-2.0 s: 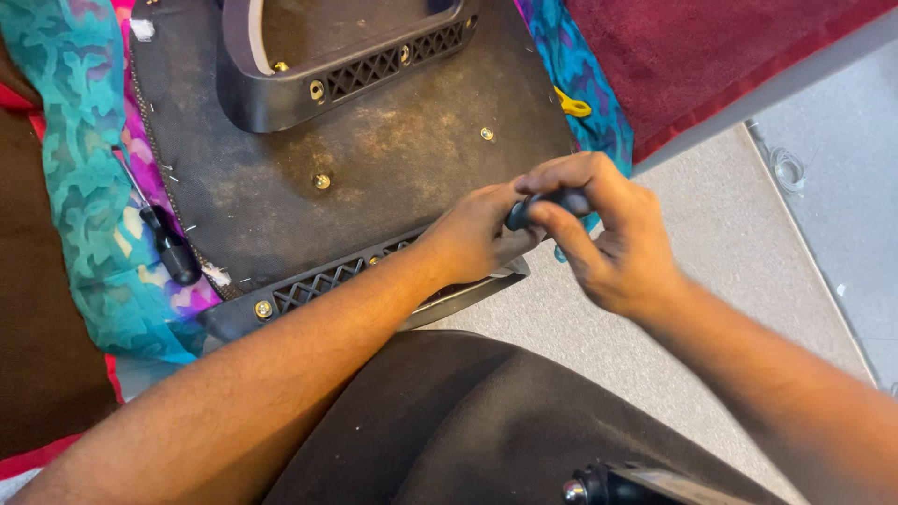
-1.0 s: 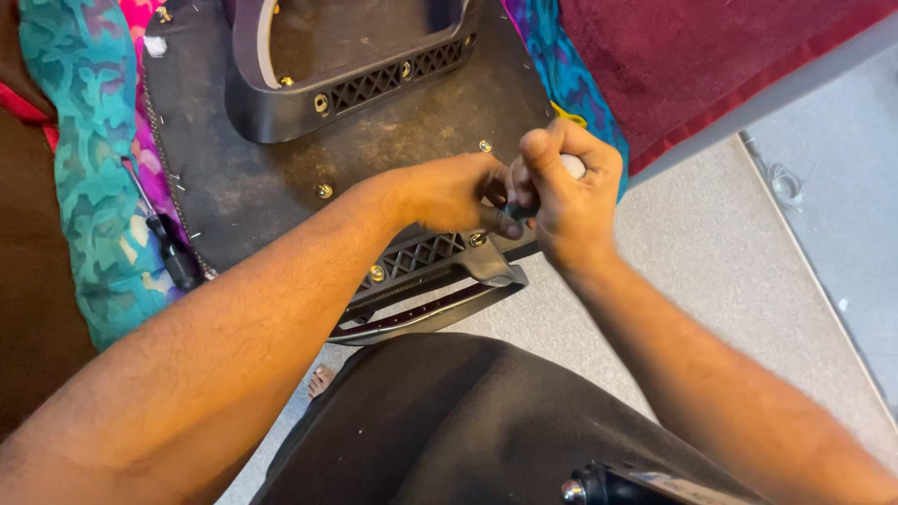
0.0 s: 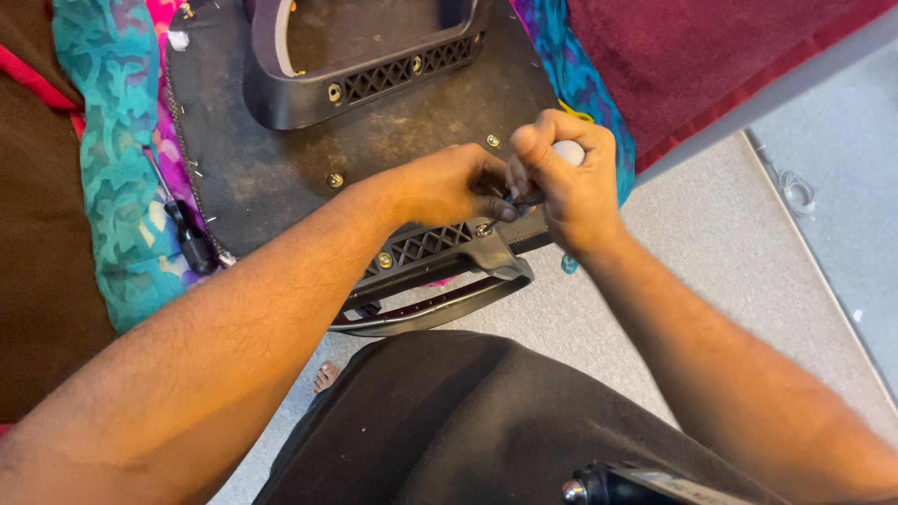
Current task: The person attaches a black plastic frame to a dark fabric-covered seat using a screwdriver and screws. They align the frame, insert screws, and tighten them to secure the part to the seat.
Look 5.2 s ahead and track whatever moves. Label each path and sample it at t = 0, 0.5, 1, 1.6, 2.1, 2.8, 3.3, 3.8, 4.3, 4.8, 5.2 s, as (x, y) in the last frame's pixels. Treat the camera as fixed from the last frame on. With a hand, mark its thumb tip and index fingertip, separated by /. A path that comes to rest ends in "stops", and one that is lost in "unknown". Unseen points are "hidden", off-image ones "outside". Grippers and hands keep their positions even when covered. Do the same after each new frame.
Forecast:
teal-handled screwdriver: (525, 198) (532, 194) (547, 206) (531, 224) (542, 220) (530, 221) (536, 224) (525, 216) (538, 223) (525, 223) (536, 222)
left hand: (509, 219)/(517, 206) (435, 272)/(435, 212) (380, 283)/(369, 277) (436, 296)/(438, 220) (434, 288)/(441, 223) (438, 283)/(444, 222) stops
right hand: (515, 124)/(536, 164) (528, 162)/(548, 154) (580, 226)/(567, 199) (563, 235)/(539, 216) (541, 236)/(541, 207) (537, 238)/(529, 205) (539, 217)/(540, 218) (548, 234)/(529, 200) (534, 221)/(538, 212) (556, 245)/(527, 211) (538, 228)/(537, 205)

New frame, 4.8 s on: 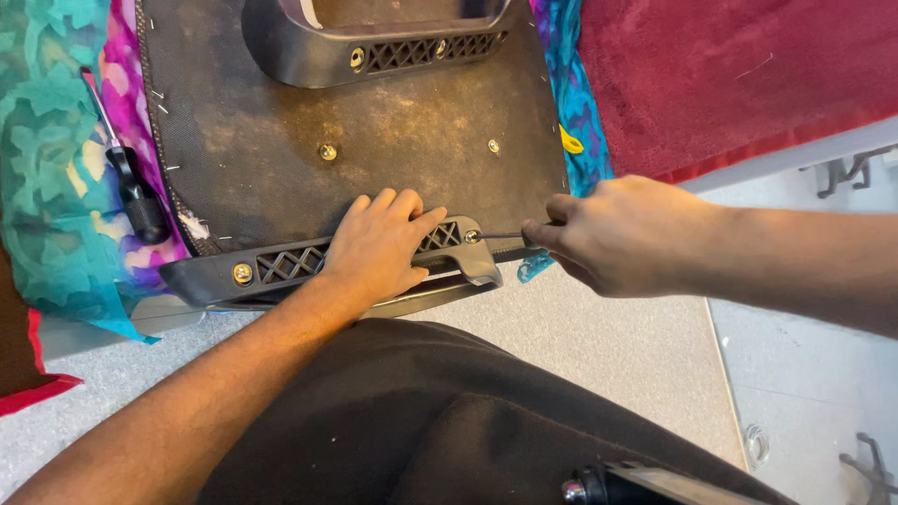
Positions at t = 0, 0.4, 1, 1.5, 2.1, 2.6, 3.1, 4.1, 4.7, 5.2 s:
teal-handled screwdriver: (530, 236) (538, 236) (536, 246) (436, 252) (429, 252) (428, 255) (433, 241) (420, 249) (429, 251) (398, 248)
left hand: (424, 275)/(441, 212) (420, 275)/(440, 216) (388, 287)/(382, 221) (365, 292)/(348, 239) (367, 289)/(345, 235) (352, 295)/(351, 235) (357, 293)/(350, 232) (361, 291)/(351, 232) (359, 296)/(351, 235) (295, 295)/(259, 238)
right hand: (559, 263)/(532, 225) (542, 243)/(539, 220) (541, 263)/(536, 229) (452, 270)/(426, 237) (441, 270)/(422, 238) (439, 276)/(428, 242) (447, 260)/(423, 228) (474, 292)/(426, 247) (433, 263)/(432, 245) (422, 276)/(398, 225)

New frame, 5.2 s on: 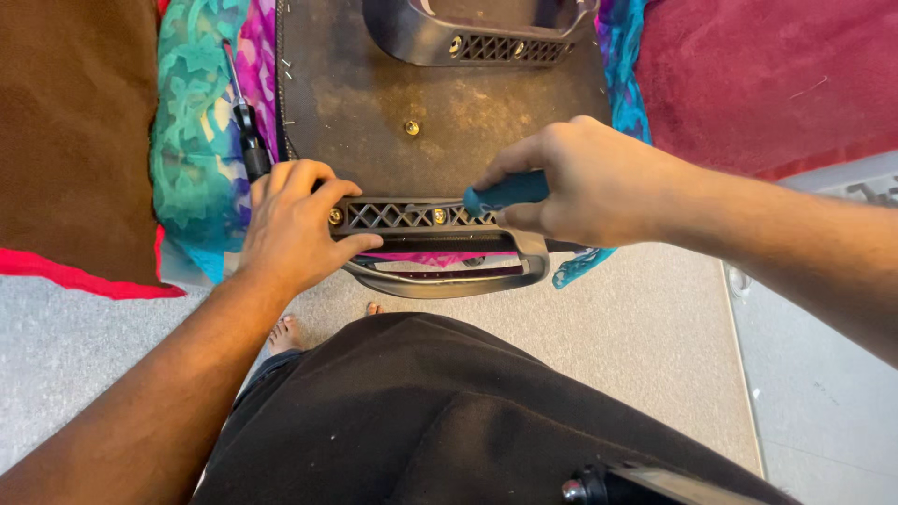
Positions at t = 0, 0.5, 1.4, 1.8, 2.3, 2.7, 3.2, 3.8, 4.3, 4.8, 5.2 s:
teal-handled screwdriver: (485, 199) (408, 201) (391, 196) (351, 214) (401, 199) (384, 210) (375, 209) (360, 199) (354, 208) (412, 205) (515, 218)
left hand: (375, 244)/(354, 189) (349, 249)/(309, 198) (351, 255)/(313, 205) (350, 253)/(314, 207) (347, 255)/(313, 207) (348, 252)/(312, 205) (347, 250)/(316, 203) (346, 257)/(316, 207) (343, 256)/(312, 207) (342, 252)/(314, 203) (318, 204)/(284, 176)
right hand: (505, 224)/(486, 182) (434, 219)/(399, 190) (419, 211)/(392, 187) (408, 228)/(380, 207) (404, 196)/(405, 191) (463, 248)/(378, 222) (381, 236)/(371, 207) (371, 211)/(362, 189) (409, 198)/(379, 182) (419, 203)/(424, 202) (527, 236)/(511, 219)

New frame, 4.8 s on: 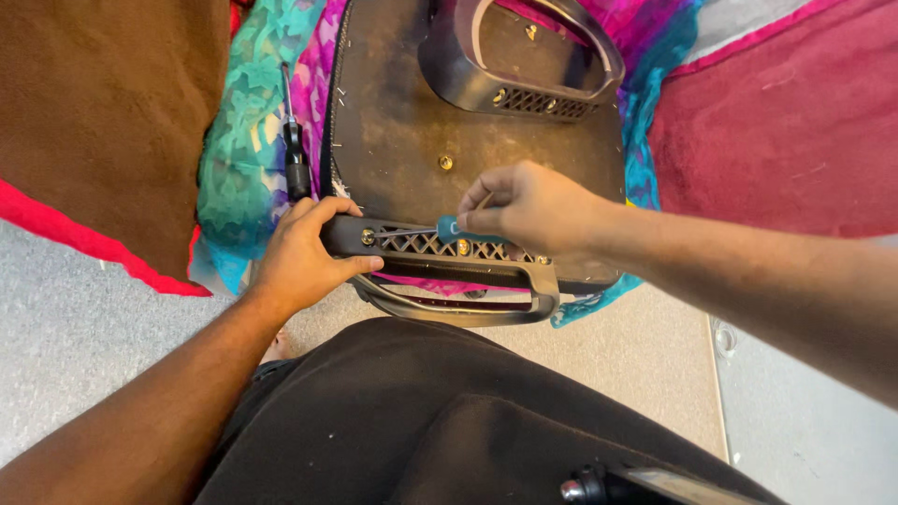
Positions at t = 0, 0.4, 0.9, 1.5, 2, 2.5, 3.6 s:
teal-handled screwdriver: (453, 229) (544, 251) (593, 294) (588, 260) (555, 242) (547, 236) (228, 121)
left hand: (376, 265)/(356, 216) (360, 217)/(332, 188) (365, 208)/(335, 170) (586, 123)/(567, 126) (458, 283)/(437, 228) (393, 202)/(380, 180) (228, 166)/(200, 101)
right hand: (461, 227)/(463, 226) (555, 269)/(539, 251) (576, 301)/(587, 288) (566, 263)/(577, 253) (544, 260)/(558, 230) (540, 255)/(552, 226) (563, 286)/(562, 285)

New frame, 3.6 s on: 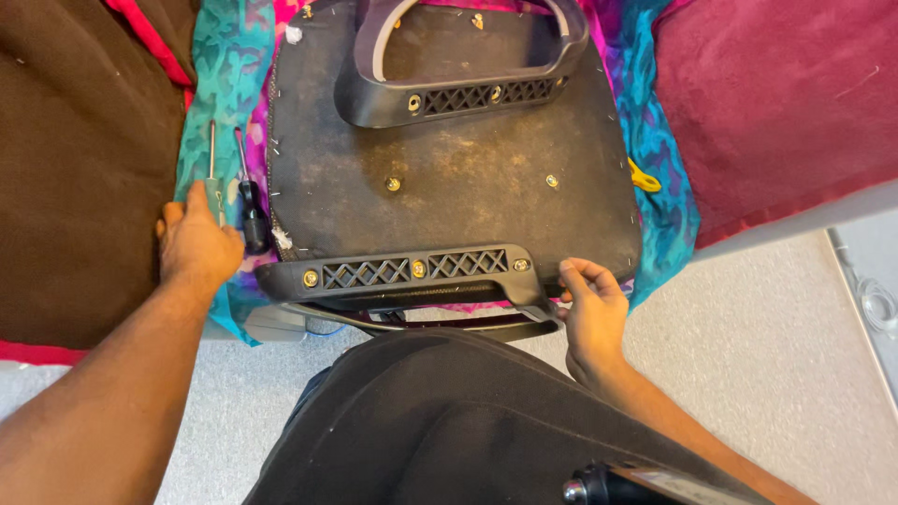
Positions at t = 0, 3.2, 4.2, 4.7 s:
teal-handled screwdriver: (213, 191) (275, 192) stops
dark fabric-covered seat: (452, 149) (511, 185) (540, 115) (530, 91)
black plastic armrest frame: (418, 269) (701, 209) (731, 128) (719, 111)
black plastic armrest frame: (480, 95) hidden (374, 87) (344, 63)
right hand: (567, 267)/(568, 266) (690, 105)/(669, 117) (692, 46)/(678, 76) (705, 75)/(688, 108)

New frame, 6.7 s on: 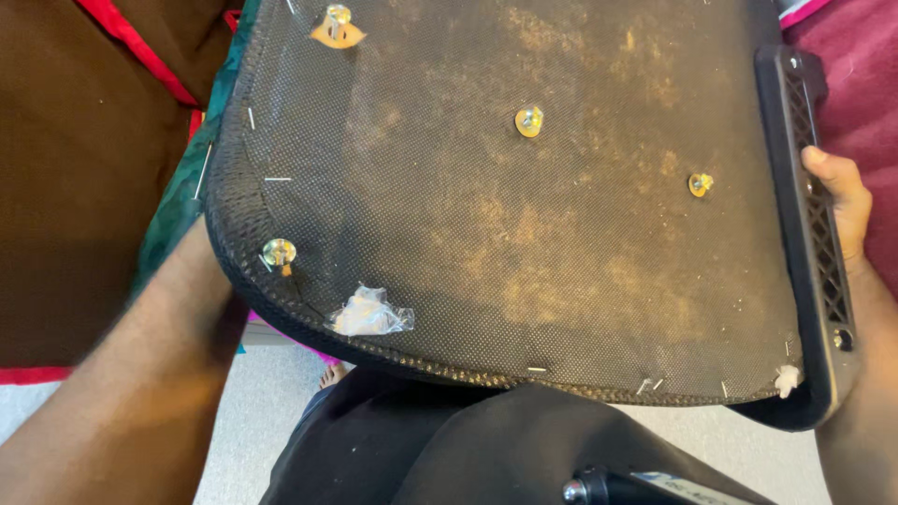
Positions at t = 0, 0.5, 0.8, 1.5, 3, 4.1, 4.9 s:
dark fabric-covered seat: (533, 147) (524, 150) (523, 146) (545, 111) (539, 107) (541, 106) (525, 108)
black plastic armrest frame: (817, 199) (817, 196) (823, 183) (810, 168) (826, 145) (835, 122) (829, 127)
left hand: (299, 139)/(337, 140) (267, 116)/(349, 124) (184, 51)/(344, 64) (278, 78)/(347, 85) (257, 55)/(329, 64) (257, 77)/(355, 64) (235, 65)/(339, 54)
right hand: (813, 162)/(769, 177) (815, 155)/(768, 176) (827, 124)/(781, 156) (763, 80)/(829, 6) (307, 40)/(331, 27) (331, 10)/(337, 10) (312, 21)/(326, 12)

